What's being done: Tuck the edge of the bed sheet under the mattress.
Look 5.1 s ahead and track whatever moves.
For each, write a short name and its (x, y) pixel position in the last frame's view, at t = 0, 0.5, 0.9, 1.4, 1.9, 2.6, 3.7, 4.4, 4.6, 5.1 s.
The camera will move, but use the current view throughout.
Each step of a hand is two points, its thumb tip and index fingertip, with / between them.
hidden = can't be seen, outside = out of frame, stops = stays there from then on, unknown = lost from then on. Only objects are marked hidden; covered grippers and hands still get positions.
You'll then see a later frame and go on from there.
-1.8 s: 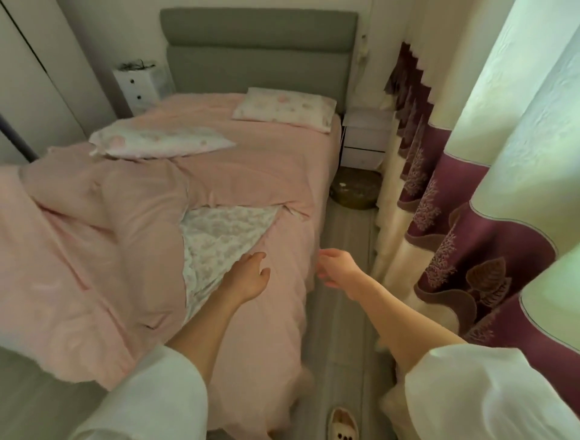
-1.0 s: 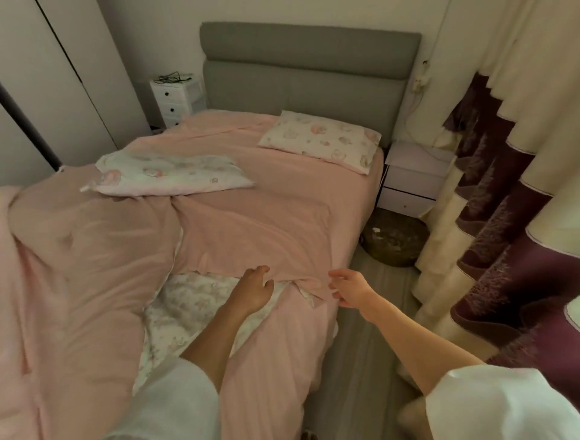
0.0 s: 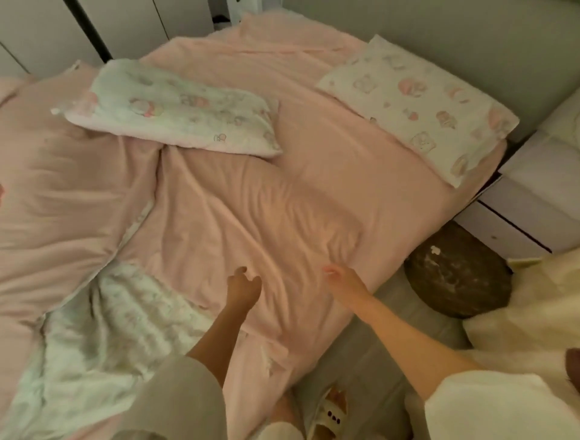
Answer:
pink and floral blanket: (140, 240) (152, 251) (166, 230) (204, 188) (238, 197) (248, 203) (193, 197) stops
left hand: (257, 277)/(243, 268) (234, 270)/(232, 280) (256, 192)/(256, 192) (342, 96)/(343, 93) (361, 126)/(345, 125) (352, 146)/(340, 141) (139, 243)/(124, 227) outside outside unknown
right hand: (328, 276)/(320, 268) (255, 296)/(265, 277) (292, 229)/(295, 223) (402, 118)/(400, 113) (388, 135)/(389, 127) (364, 156)/(365, 148) (214, 226)/(209, 219) (7, 432)/outside outside outside

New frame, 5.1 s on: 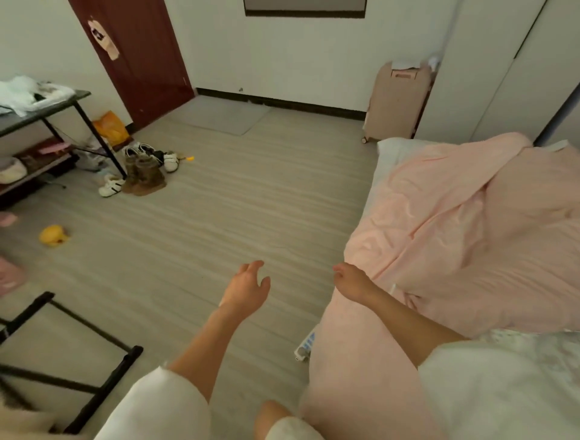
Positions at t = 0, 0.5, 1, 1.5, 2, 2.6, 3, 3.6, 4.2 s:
pink bed sheet: (408, 240) (408, 240) (408, 240) (408, 240) (408, 240) (424, 215) (408, 199) (401, 199) (394, 201)
left hand: (267, 277)/(260, 260) (262, 188)/(261, 182) (314, 144)/(318, 143) (350, 132)/(356, 133) (374, 171)/(384, 173) (389, 184)/(390, 183) (358, 168)/(361, 174) (363, 171)/(365, 176) (339, 172)/(341, 181)
right hand: (339, 273)/(333, 269) (314, 197)/(308, 202) (353, 166)/(355, 169) (365, 157)/(370, 161) (370, 190)/(378, 195) (377, 204)/(381, 206) (356, 173)/(359, 183) (340, 184)/(354, 187) (327, 188)/(333, 190)

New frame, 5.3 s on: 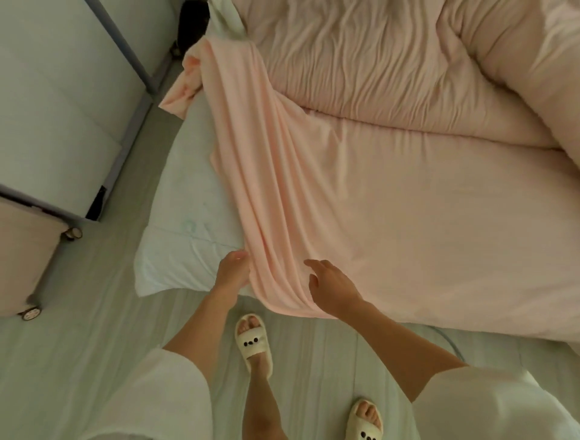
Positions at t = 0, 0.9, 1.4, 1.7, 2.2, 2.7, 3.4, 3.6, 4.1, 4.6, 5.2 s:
pink bed sheet: (390, 218) (311, 179) (288, 183) (261, 195) (228, 223) (244, 196) (244, 196) (244, 196) (244, 175) (229, 167) (229, 163)
left hand: (247, 257)/(249, 253) (213, 162)/(214, 165) (145, 230)/(151, 232) (92, 256)/(98, 246) (40, 341)/(53, 338) (26, 384)/(23, 380) (100, 291)/(106, 287) (134, 253)/(132, 246) (148, 218)/(148, 220) (129, 222)/(131, 224) (159, 177)/(159, 186)
right hand: (314, 274)/(304, 258) (250, 230)/(266, 200) (223, 243)/(217, 226) (190, 278)/(186, 272) (141, 327)/(146, 323) (108, 354)/(120, 329) (154, 301)/(164, 280) (185, 271)/(186, 250) (207, 265)/(196, 258) (180, 221)/(177, 215) (167, 160)/(165, 147)

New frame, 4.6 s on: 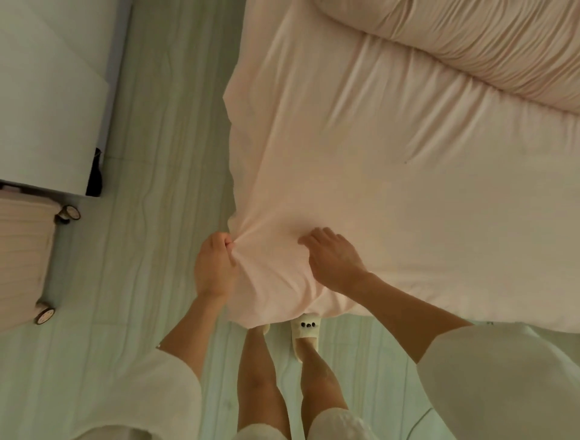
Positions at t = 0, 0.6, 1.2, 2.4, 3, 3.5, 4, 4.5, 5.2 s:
pink bed sheet: (399, 181) (351, 154) (346, 136) (345, 147) (345, 147) (345, 147) (366, 184) (536, 208) (536, 208)
left hand: (226, 246)/(227, 246) (240, 168)/(229, 175) (228, 158)/(235, 177) (253, 106)/(253, 105) (240, 230)/(241, 226) (220, 260)/(215, 255) (217, 302)/(215, 301) (357, 302)/(357, 270) (426, 314)/(444, 282)
right hand: (315, 251)/(298, 237) (265, 150)/(255, 126) (281, 158)/(271, 138) (265, 93)/(261, 70) (259, 210)/(248, 193) (263, 237)/(252, 211) (291, 311)/(279, 290) (391, 315)/(393, 280) (465, 328)/(465, 294)

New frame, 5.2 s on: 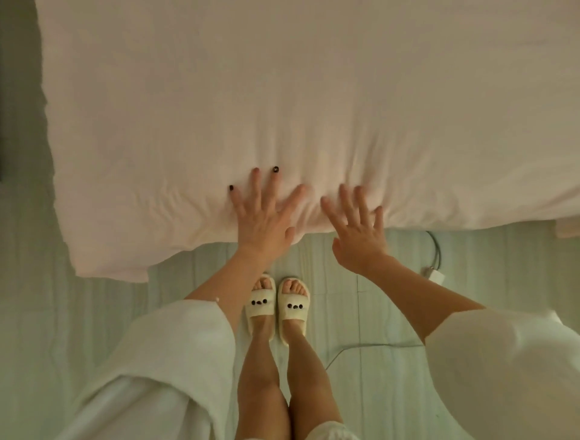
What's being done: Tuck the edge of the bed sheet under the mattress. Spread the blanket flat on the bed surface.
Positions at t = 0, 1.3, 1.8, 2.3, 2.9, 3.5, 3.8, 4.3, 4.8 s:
left hand: (290, 226)/(299, 183) outside outside outside outside outside outside/(579, 144) outside (501, 202)/(477, 159)
right hand: (340, 235)/(326, 193) outside outside outside outside outside outside outside outside

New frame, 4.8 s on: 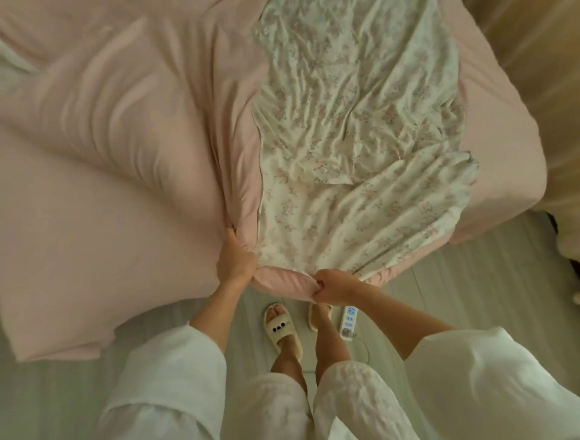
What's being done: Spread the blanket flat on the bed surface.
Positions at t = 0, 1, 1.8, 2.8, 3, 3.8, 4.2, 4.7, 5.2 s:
pink and floral blanket: (263, 118) (296, 117) (323, 127) (360, 117) (359, 115) (322, 126) (322, 126) (302, 115) (286, 135)
left hand: (247, 255)/(235, 231) (416, 181)/(405, 163) (447, 164)/(426, 161) (496, 208)/(489, 187) (474, 196)/(471, 182) (444, 182)/(431, 148) (405, 178)/(403, 155) (259, 206)/(249, 176) (201, 275)/(199, 275)
right hand: (317, 293)/(313, 291) (467, 189)/(472, 184) (492, 185)/(455, 192) (544, 217)/(543, 212) (535, 220)/(555, 209) (448, 171)/(459, 155) (444, 183)/(445, 156) (341, 206)/(337, 192) (233, 238)/(234, 216)

